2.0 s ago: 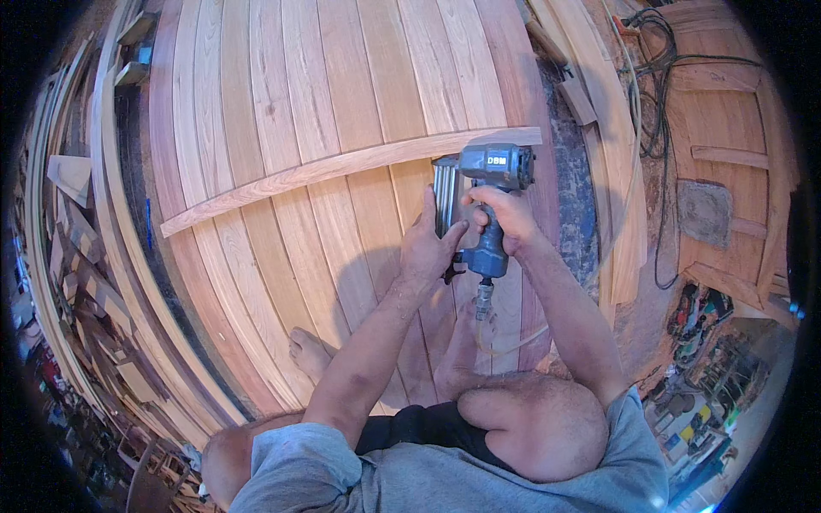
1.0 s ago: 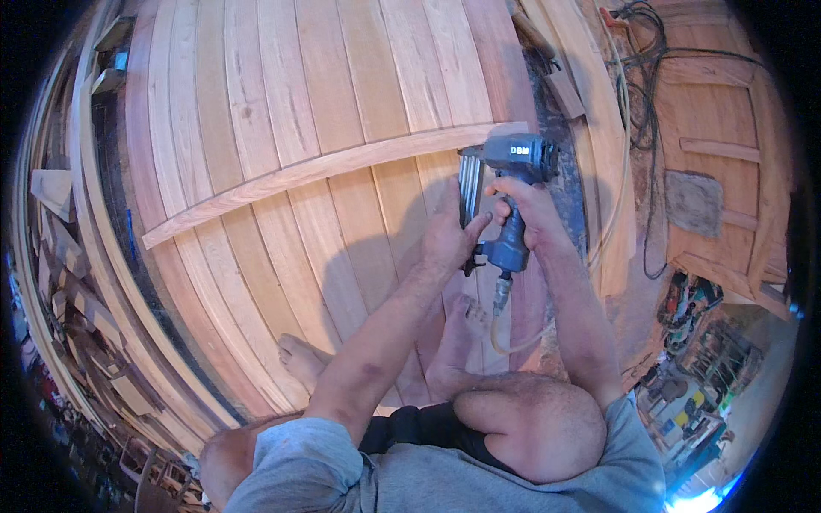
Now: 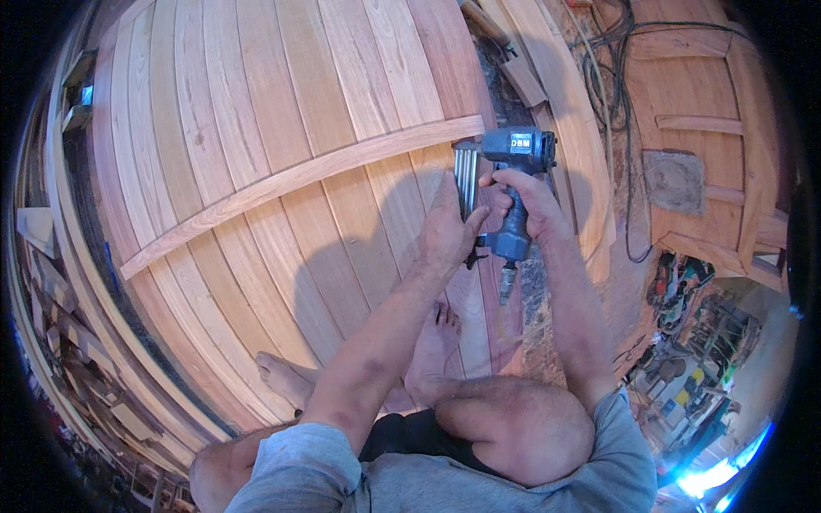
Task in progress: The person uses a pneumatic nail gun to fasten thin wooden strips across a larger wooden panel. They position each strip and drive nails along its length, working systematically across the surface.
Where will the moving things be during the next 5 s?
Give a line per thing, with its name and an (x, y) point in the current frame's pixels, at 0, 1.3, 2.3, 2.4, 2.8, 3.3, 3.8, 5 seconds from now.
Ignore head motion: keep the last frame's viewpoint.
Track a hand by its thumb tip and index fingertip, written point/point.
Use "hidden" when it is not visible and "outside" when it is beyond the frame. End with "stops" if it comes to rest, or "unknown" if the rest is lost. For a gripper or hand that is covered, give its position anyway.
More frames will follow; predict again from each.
blue-grey pneumatic nail gun: (505, 183) (369, 223) (346, 238) (336, 239) (329, 228) (289, 247) (285, 254) (246, 304)
pale yellow air hose: (516, 340) (571, 304) (575, 301) (573, 300) (570, 296) (561, 280) (553, 272) (511, 235)
left hand: (483, 210)/(442, 172) (382, 204)/(380, 203) (355, 219)/(352, 216) (344, 218)/(342, 214) (343, 206)/(341, 205) (292, 227)/(294, 223) (290, 233)/(290, 228) (249, 288)/(252, 286)
right hand: (496, 174)/(487, 181) (395, 222)/(408, 200) (379, 236)/(391, 205) (371, 237)/(383, 205) (365, 229)/(378, 205) (326, 242)/(337, 212) (315, 249)/(327, 221) (277, 305)/(279, 277)

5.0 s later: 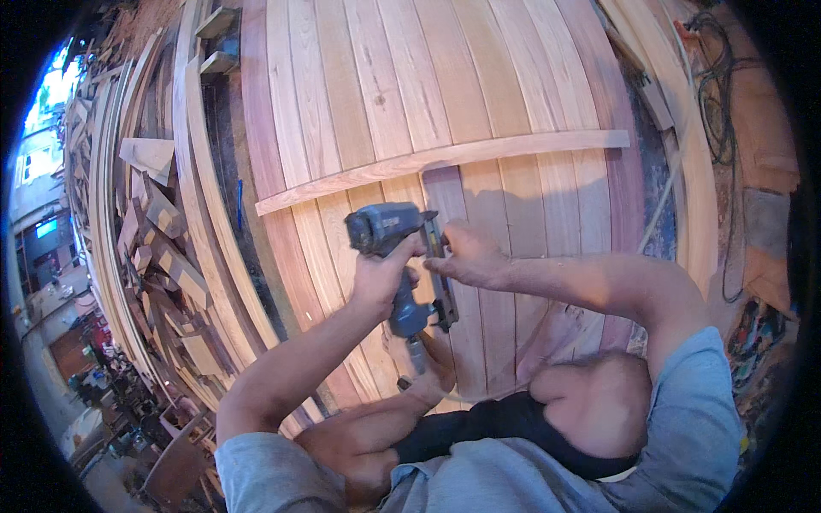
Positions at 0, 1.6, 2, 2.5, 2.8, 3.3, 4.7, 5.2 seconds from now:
blue-grey pneumatic nail gun: (402, 256) (351, 237) (352, 225) (323, 238) (322, 236) (299, 250) (274, 259) (269, 292)
pale yellow air hose: (648, 233) (554, 289) (547, 290) (523, 287) (518, 285) (496, 287) (467, 296) (522, 350)
left hand: (414, 240)/(413, 240) (353, 219)/(357, 216) (358, 213)/(361, 211) (322, 224)/(326, 223) (324, 222)/(328, 221) (295, 235)/(301, 235) (271, 246)/(277, 244) (238, 278)/(255, 269)
right hand: (431, 264)/(436, 240) (377, 235)/(395, 220) (379, 233)/(398, 216) (348, 238)/(367, 220) (350, 239)/(368, 222) (324, 245)/(339, 231) (296, 259)/(315, 246) (518, 265)/(531, 259)

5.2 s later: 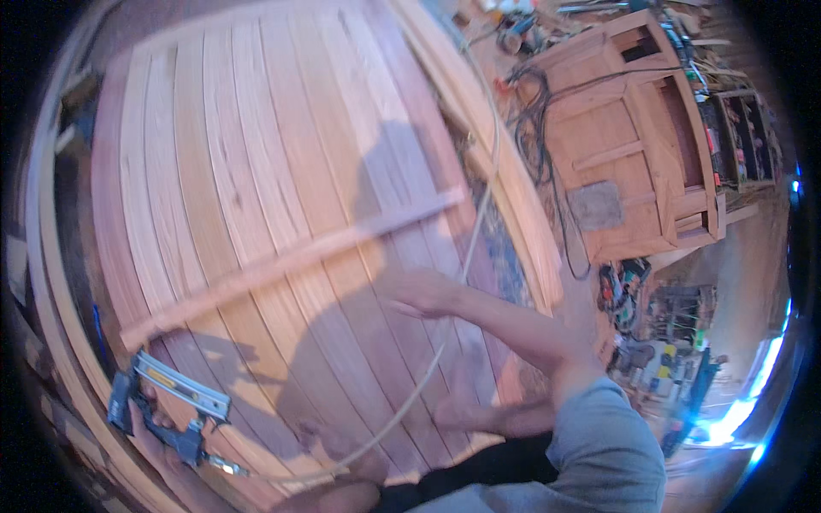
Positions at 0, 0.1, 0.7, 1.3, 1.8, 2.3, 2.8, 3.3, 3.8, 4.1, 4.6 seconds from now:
blue-grey pneumatic nail gun: (164, 405) (163, 407) (176, 400) (194, 462) (234, 478) (314, 371) (406, 301) (420, 252) (396, 278) (360, 270) (369, 289)
long thin wooden strip: (298, 259) (298, 259) (298, 259) (298, 259) (244, 186) (136, 333) (257, 397) (276, 417) (288, 404) (286, 407) (309, 399)
pale yellow air hose: (427, 374) (426, 402) (450, 433) (460, 292) (182, 418) (170, 305) (229, 303) (251, 299) (263, 232) (292, 219) (333, 202)
left hand: (128, 394)/(142, 381) (128, 394)/(140, 382) (134, 383)/(145, 368) (154, 450)/(157, 433) (247, 478)/(244, 466) (343, 364)/(329, 360) (403, 292)/(407, 285) (423, 238)/(426, 234) (376, 269)/(391, 263) (356, 254)/(361, 261) (375, 281)/(374, 280)
right hand: (392, 307)/(399, 301) (465, 293)/(478, 287) (549, 349)/(559, 348) (554, 191)/(556, 175) (292, 170)/(283, 165) (107, 273)/(102, 281) (225, 414)/(232, 418) (247, 438)/(257, 443) (264, 425)/(278, 424) (267, 419)/(279, 417) (297, 405)/(306, 404)

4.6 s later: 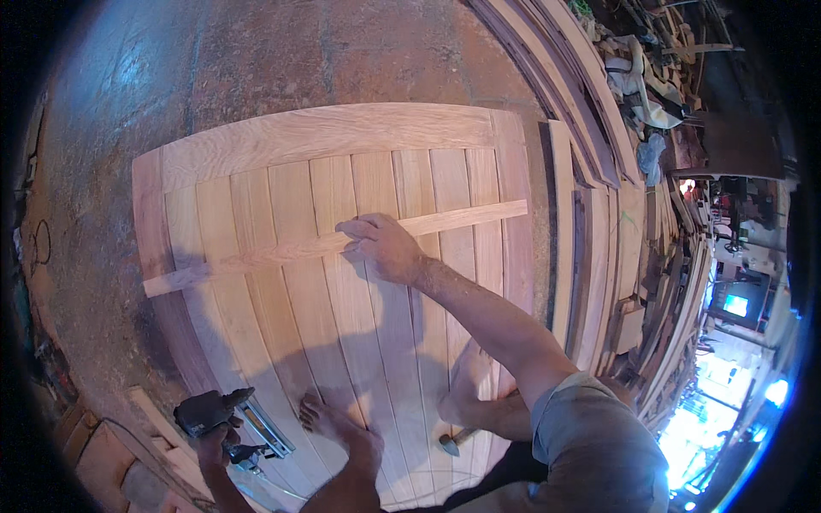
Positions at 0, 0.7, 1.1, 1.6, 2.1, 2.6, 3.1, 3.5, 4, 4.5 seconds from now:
blue-grey pneumatic nail gun: (231, 426) (241, 393) (244, 393) (240, 396) (240, 396) (240, 396) (240, 396) (240, 396) (240, 396) (222, 387)
long thin wooden strip: (336, 242) (332, 233) (320, 218) (341, 235) (346, 232) (341, 228) (321, 230) (316, 228) stops
left hand: (224, 426)/(223, 411) (235, 376)/(240, 370) (242, 377)/(245, 368) (153, 347)/(158, 342) (139, 274)/(149, 273) (141, 271)/(145, 266) (150, 268)/(149, 261) (152, 262)/(151, 257) (177, 384)/(180, 380) (226, 380)/(221, 373)
right hand: (361, 252)/(345, 246) (347, 245)/(343, 241) (365, 225)/(349, 219) (402, 212)/(414, 187) (519, 208)/(518, 208) (519, 209)/(521, 207) (535, 203)/(535, 200) (535, 202)/(535, 199) (514, 188)/(519, 186) (321, 238)/(351, 221)

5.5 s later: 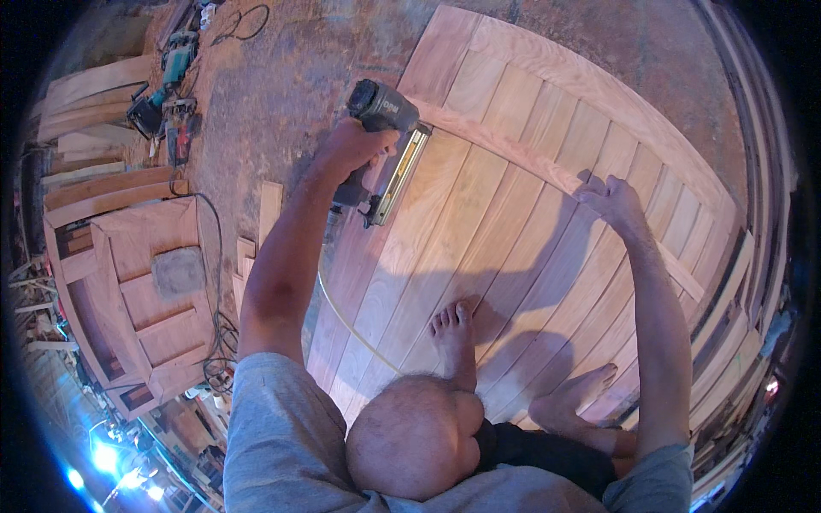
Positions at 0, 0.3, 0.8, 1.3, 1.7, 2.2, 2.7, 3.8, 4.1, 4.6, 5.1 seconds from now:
blue-grey pneumatic nail gun: (382, 144) (400, 162) (420, 164) (454, 185) (454, 183) (457, 183) (455, 184) (497, 201) (499, 201) (539, 221) (538, 223)
pale yellow air hose: (353, 331) (377, 341) (383, 332) (412, 344) (415, 340) (422, 340) (427, 333) (446, 346) (455, 353) (493, 370) (496, 371)
left hand: (393, 138)/(385, 147) (415, 155)/(412, 154) (432, 158)/(430, 152) (465, 176)/(464, 173) (468, 175)/(465, 172) (465, 178)/(464, 169) (464, 179)/(460, 171) (508, 196)/(501, 201) (512, 199)/(502, 200) (546, 213)/(538, 216) (547, 217)/(537, 217)
right hand: (579, 195)/(607, 199) (578, 194)/(605, 198) (576, 195)/(606, 197) (575, 193)/(603, 195) (575, 195)/(602, 195) (574, 193)/(600, 196) (574, 194)/(598, 194) (574, 195)/(594, 188) (573, 192)/(591, 187) (579, 381)/(587, 375) (564, 380)/(575, 386)

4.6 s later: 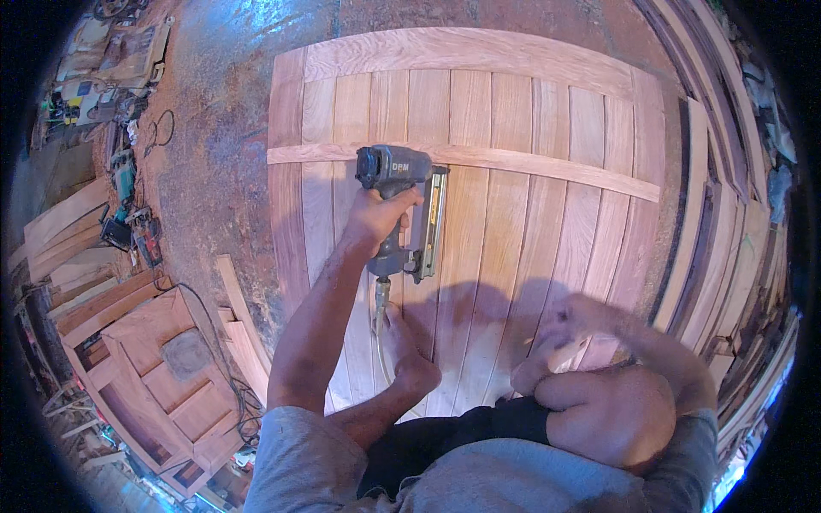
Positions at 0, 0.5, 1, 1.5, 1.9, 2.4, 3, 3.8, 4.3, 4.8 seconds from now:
blue-grey pneumatic nail gun: (403, 203) (403, 205) (443, 207) (442, 209) (445, 220) (560, 293) (480, 221) (497, 223) (521, 220) (556, 222)
pale yellow air hose: (382, 357) (383, 359) (411, 352) (416, 352) (443, 374) (428, 369) (448, 364) (469, 360) (492, 356) (521, 359)
left hand: (416, 191)/(414, 197) (419, 195)/(414, 198) (461, 197)/(455, 208) (460, 202)/(451, 201) (466, 201)/(459, 202) (572, 302)/(562, 278) (499, 210)/(497, 218) (523, 215)/(516, 221) (543, 210)/(539, 217) (577, 214)/(575, 221)
right hand: (548, 338)/(559, 329) (539, 341)/(557, 343) (534, 339)/(550, 335) (529, 342)/(544, 339) (480, 246)/(485, 236) (542, 292)/(546, 287) (501, 235)/(516, 242) (517, 238)/(534, 242) (539, 235)/(552, 239) (571, 237)/(583, 243)

